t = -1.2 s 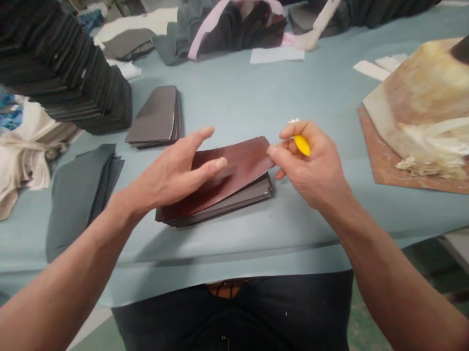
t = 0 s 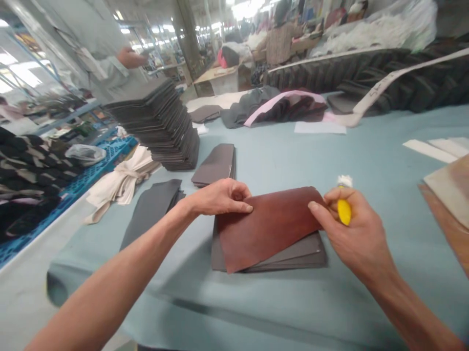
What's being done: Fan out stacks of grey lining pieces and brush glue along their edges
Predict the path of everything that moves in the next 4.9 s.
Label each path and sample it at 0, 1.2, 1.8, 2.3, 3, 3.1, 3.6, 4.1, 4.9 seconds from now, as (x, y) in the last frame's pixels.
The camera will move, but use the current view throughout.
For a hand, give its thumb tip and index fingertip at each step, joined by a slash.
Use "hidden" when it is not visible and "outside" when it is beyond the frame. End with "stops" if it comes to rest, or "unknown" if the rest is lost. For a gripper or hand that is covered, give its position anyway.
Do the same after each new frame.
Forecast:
yellow-handled glue brush: (344, 203) (328, 223) (318, 225) (318, 226) (318, 225) (318, 224) (317, 223) (317, 223) (239, 170)
grey-backed brown leather piece: (267, 226) (200, 176) (199, 154) (205, 159) (214, 168) (215, 168) (217, 166) (221, 167) (218, 170)
left hand: (257, 213)/(251, 210) (189, 169)/(183, 179) (205, 152)/(198, 143) unknown
right hand: (311, 203)/(325, 202) (291, 222)/(303, 225) (291, 233)/(294, 239) (292, 232)/(296, 239) (286, 234)/(291, 238) (283, 236)/(291, 239) (283, 235)/(290, 235) (283, 233)/(290, 234) (229, 194)/(234, 180)

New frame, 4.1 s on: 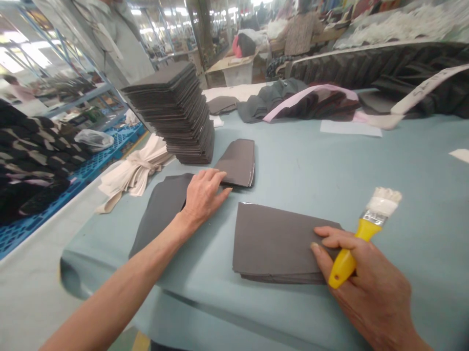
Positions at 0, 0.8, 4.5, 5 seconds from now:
yellow-handled glue brush: (363, 236) (259, 167) (382, 233) (383, 237)
stack of grey lining pieces: (282, 244) (282, 244) (302, 246) (302, 249)
left hand: (226, 189)/(224, 176) (219, 192)/(213, 175) unknown
right hand: (317, 242)/(324, 244) (246, 192)/(253, 177) (376, 228)/(350, 217) (387, 237)/(357, 222)

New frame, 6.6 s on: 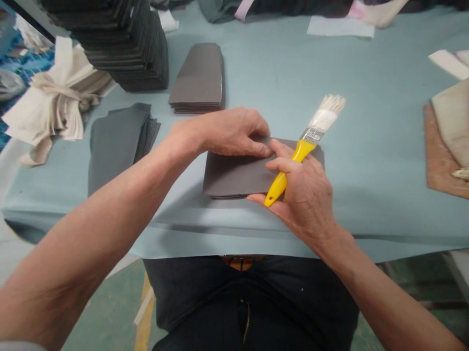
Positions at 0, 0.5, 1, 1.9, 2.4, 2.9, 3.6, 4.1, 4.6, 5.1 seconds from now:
yellow-handled glue brush: (303, 149) (295, 155) (310, 154) (245, 63) (223, 65) (203, 48) (221, 43) (221, 45) (251, 43) (288, 45)
stack of grey lining pieces: (253, 171) (255, 165) (260, 155) stops
left hand: (270, 153)/(254, 153) (248, 154)/(252, 147) (247, 184)/(254, 172) (248, 174)/(250, 162) (258, 177)/(250, 161) (254, 171)/(251, 160) (249, 168)/(250, 159) (249, 171)/(251, 159) (249, 175)/(251, 159) (247, 176)/(251, 159)
right hand: (244, 194)/(265, 169) (244, 188)/(263, 170) (275, 181)/(279, 168) (226, 7)/(240, 75) (196, 28)/(223, 85) (165, 28)/(213, 83) (196, 43)/(218, 80) (201, 58)/(222, 85) (236, 68)/(252, 81) (260, 81)/(277, 90)

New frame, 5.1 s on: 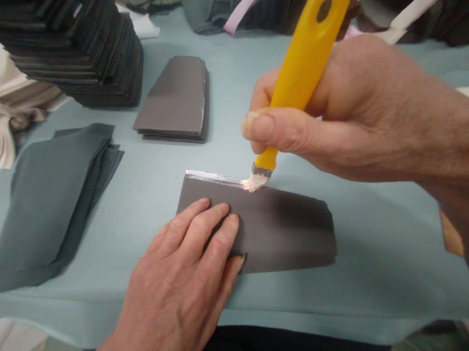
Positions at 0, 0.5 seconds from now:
yellow-handled glue brush: (293, 88) (354, 95)
right hand: (251, 125)/(276, 151) (280, 136)/(333, 160)

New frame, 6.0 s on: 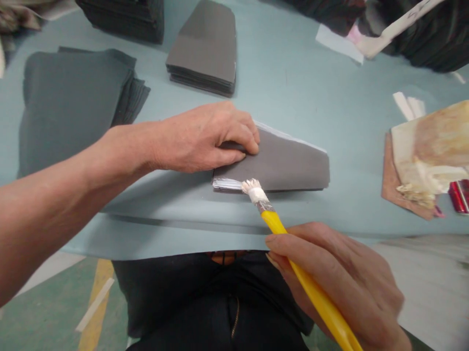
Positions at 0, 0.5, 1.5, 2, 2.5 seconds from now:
yellow-handled glue brush: (293, 258) (330, 254) (407, 254) (370, 253) (324, 251)
left hand: (247, 160)/(256, 170) (250, 159)/(262, 161) (252, 157)/(255, 151) (260, 157)/(255, 156) (250, 158)/(257, 164)
right hand: (283, 242)/(269, 241) (319, 238)/(306, 237) (363, 228)/(362, 225) unknown

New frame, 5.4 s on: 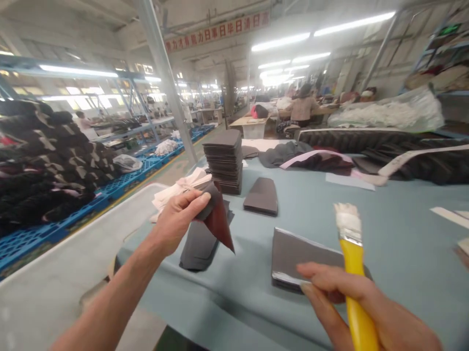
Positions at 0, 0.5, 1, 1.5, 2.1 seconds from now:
yellow-handled glue brush: (355, 273) (353, 258) (376, 261) (456, 219) outside
dark-backed reddish-brown leather piece: (215, 213) (264, 288) (328, 335) (308, 318) (357, 276)
left hand: (214, 196)/(212, 210) (272, 240)/(257, 260) (393, 340)/(312, 313) (226, 330)/(304, 333) (314, 288)/(310, 266)
right hand: (304, 283)/(309, 278) (299, 263)/(317, 258) (323, 283)/(340, 277) (347, 232)/(389, 239) (443, 229)/outside

